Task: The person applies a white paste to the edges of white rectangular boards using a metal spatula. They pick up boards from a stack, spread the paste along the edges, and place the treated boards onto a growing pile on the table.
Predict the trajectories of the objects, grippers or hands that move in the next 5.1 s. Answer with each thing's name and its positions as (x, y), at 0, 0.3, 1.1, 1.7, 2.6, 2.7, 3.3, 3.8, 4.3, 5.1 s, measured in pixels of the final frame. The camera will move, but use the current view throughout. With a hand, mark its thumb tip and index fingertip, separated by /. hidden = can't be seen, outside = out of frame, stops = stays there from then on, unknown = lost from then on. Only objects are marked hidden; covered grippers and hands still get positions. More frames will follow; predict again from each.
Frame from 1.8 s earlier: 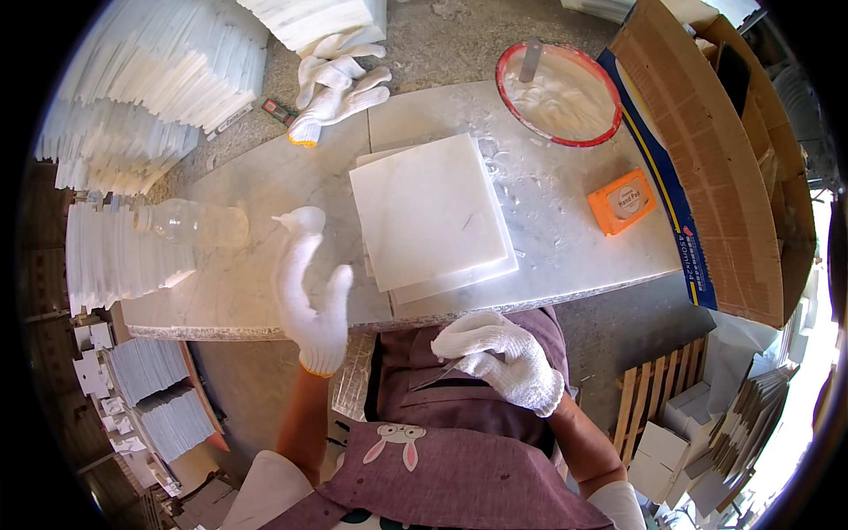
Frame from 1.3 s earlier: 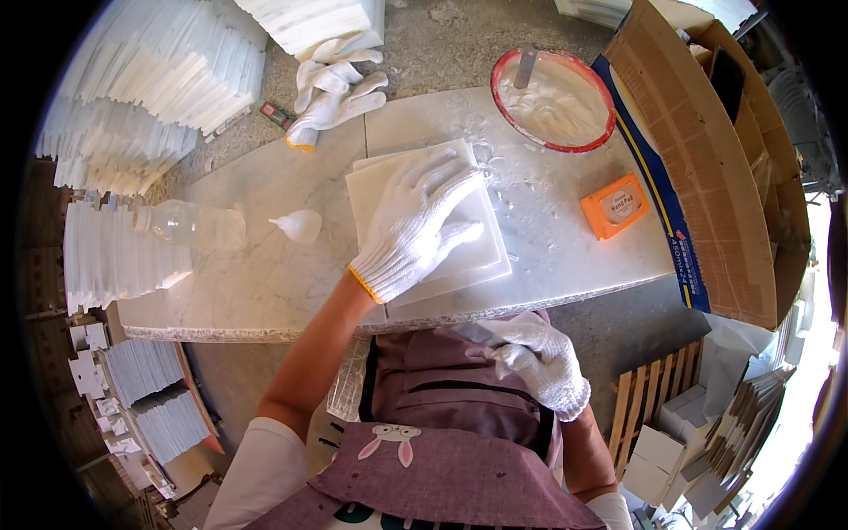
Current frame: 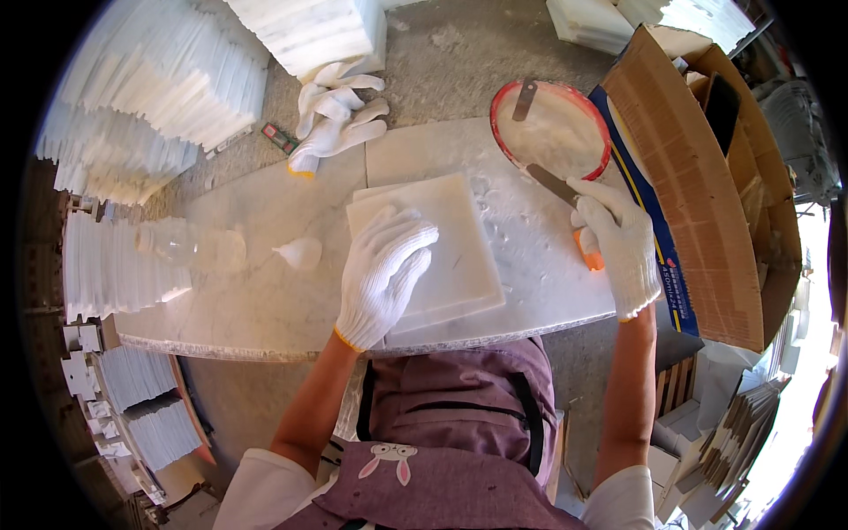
flat metal spatula blade: (556, 185) (511, 262) (597, 274) (556, 253) (464, 242) (458, 237) (453, 256) (450, 238) (451, 260) (450, 240)
left hand: (425, 256)/(431, 236) (426, 257)/(430, 235) (474, 319)/(484, 260) (465, 293)/(463, 247) (434, 318)/(431, 289) (433, 319)/(429, 291) (435, 317)/(428, 293) stops
right hand: (587, 206)/(575, 190) (541, 279)/(529, 261) (589, 310)/(574, 284) (563, 289)/(557, 256) (500, 263)/(483, 230) (498, 260)/(480, 228) (497, 272)/(469, 245) (500, 250)/(471, 226) (495, 256)/(467, 239) (492, 244)/(467, 229)

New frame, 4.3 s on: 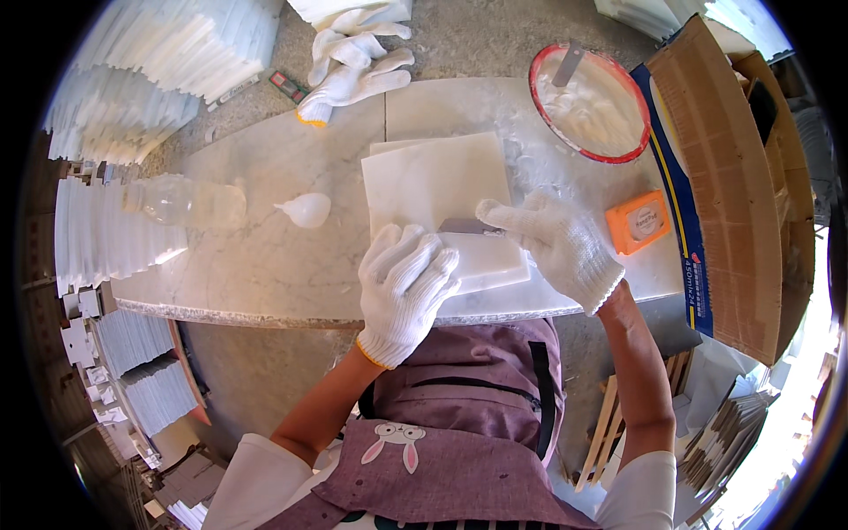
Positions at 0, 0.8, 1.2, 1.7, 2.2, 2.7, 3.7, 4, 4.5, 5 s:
flat metal spatula blade: (473, 228) (474, 205) (515, 282) (481, 318) (481, 292) (538, 286) (584, 137) (596, 143) (538, 248) (528, 243)
left hand: (455, 284)/(449, 261) (453, 283)/(448, 258) (454, 294)/(452, 273) (476, 358)/(476, 349) (480, 331)/(476, 308) (471, 340)/(488, 328) (488, 355)/(501, 333) (486, 352)/(501, 329) (480, 355)/(500, 328) (473, 355)/(491, 332)
right hand: (521, 228)/(493, 206) (520, 214)/(494, 195) (547, 299)/(531, 265) (500, 358)/(497, 313) (495, 346)/(498, 299) (561, 320)/(558, 285) (615, 161)/(604, 142) (627, 173)/(618, 152) (570, 274)/(565, 249) (558, 277)/(565, 246)

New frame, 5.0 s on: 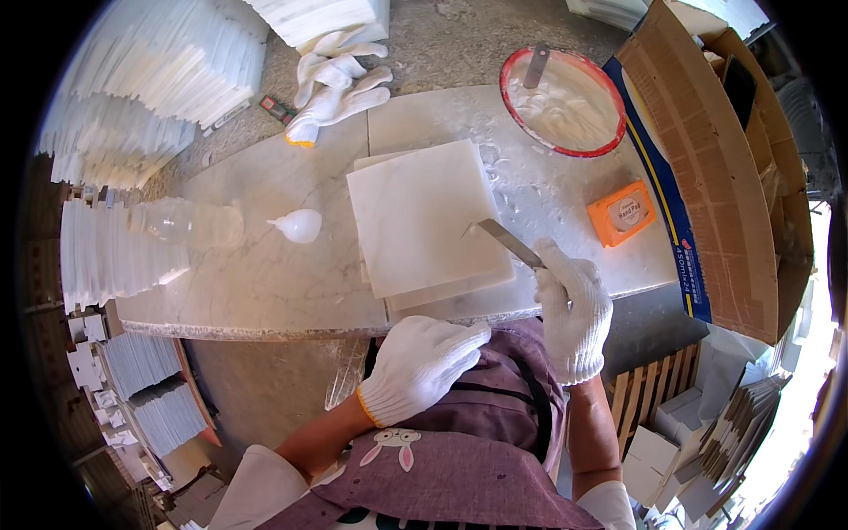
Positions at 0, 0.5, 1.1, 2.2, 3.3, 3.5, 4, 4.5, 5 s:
small white squeeze bottle: (299, 225) (299, 225) (314, 228) (382, 229) (381, 229) (382, 228) (354, 231) (375, 230) (414, 230)
flat metal spatula blade: (511, 244) (570, 294) (557, 261) (484, 239) (483, 245) (473, 223) (487, 256) (485, 261) (484, 307)
left hand: (465, 358)/(481, 333) (314, 260)/(276, 245) (335, 235)/(324, 224) (404, 241)/(382, 221) (401, 241)/(378, 224) (401, 239)/(379, 221) (377, 239)/(358, 220) (388, 241)/(371, 205) (397, 237)/(413, 205)
right hand: (544, 275)/(548, 244) (549, 319)/(523, 303) (556, 286)/(544, 252) (513, 274)/(501, 237) (513, 280)/(498, 241) (503, 263)/(490, 224) (512, 288)/(501, 249) (513, 297)/(500, 259) (505, 339)/(499, 303)

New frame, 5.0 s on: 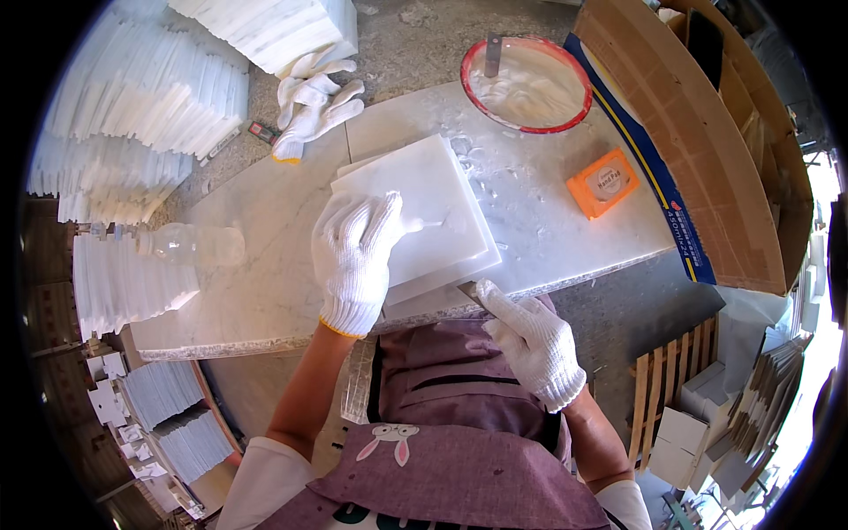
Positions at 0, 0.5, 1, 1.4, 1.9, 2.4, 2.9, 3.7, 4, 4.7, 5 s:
small white squeeze bottle: (398, 227) (409, 223) (414, 222) (415, 222) (412, 222) (276, 214) (277, 228) (289, 223) stops
flat metal spatula blade: (473, 293) (478, 294) (478, 294) (478, 294) (480, 294) (484, 299) (480, 298) (480, 298) (487, 297) (497, 322) (501, 333)
left hand: (386, 237)/(394, 203) (394, 228)/(409, 198) (398, 227)/(415, 198) (401, 226)/(413, 199) (397, 226)/(410, 198) (294, 217)/(283, 207) (296, 228)/(285, 219) (311, 229)/(300, 218) (297, 244)/(270, 231) (472, 244)/(469, 174) (453, 240)/(470, 197)
right hand: (499, 323)/(486, 287) (502, 327)/(493, 289) (502, 325)/(492, 289) (501, 324)/(493, 287) (500, 326)/(494, 287) (499, 331)/(494, 288) (497, 331)/(490, 288) (494, 329)/(490, 287) (506, 324)/(497, 279) (502, 360)/(482, 343) (513, 348)/(498, 335)

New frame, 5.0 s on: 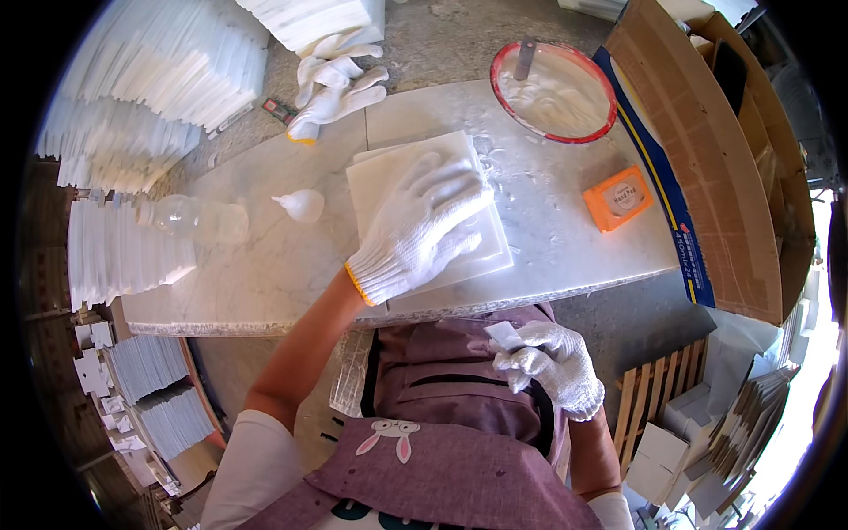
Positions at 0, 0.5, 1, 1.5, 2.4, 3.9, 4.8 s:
flat metal spatula blade: (506, 337) (571, 258) (513, 197) (466, 194) (452, 223) (432, 263) (521, 323)
left hand: (466, 239)/(489, 198) (455, 244)/(464, 193) (497, 338)/(519, 281) (438, 288)/(443, 259) (435, 274)/(441, 253) (460, 278)/(459, 270) (468, 276)/(480, 226)
right hand: (518, 353)/(503, 338) (574, 290)/(563, 273) (538, 232)/(529, 200) (507, 220)/(489, 186) (502, 242)/(474, 209) (493, 290)/(475, 251) (543, 347)/(528, 320)

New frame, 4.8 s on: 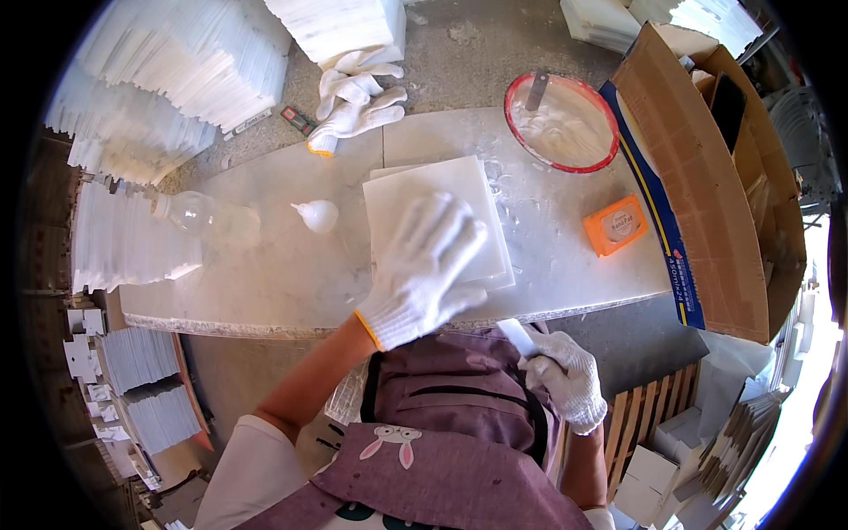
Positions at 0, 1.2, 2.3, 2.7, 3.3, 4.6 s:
flat metal spatula blade: (519, 339) (473, 224) (454, 307) (436, 332) (454, 349) (585, 250)
white square marble tile: (432, 227) (432, 227) (436, 227) (426, 231) (407, 235) (405, 227)
left hand: (472, 293)/(487, 246) (443, 333)/(450, 309) (380, 298)/(362, 257) (387, 272)/(367, 243) (365, 265)/(360, 250) (318, 277)/(345, 255)
right hand: (540, 362)/(527, 337) (514, 247)/(500, 223) (501, 311)/(490, 298) (472, 336)/(466, 322) (495, 349)/(487, 337) (610, 285)/(607, 263)

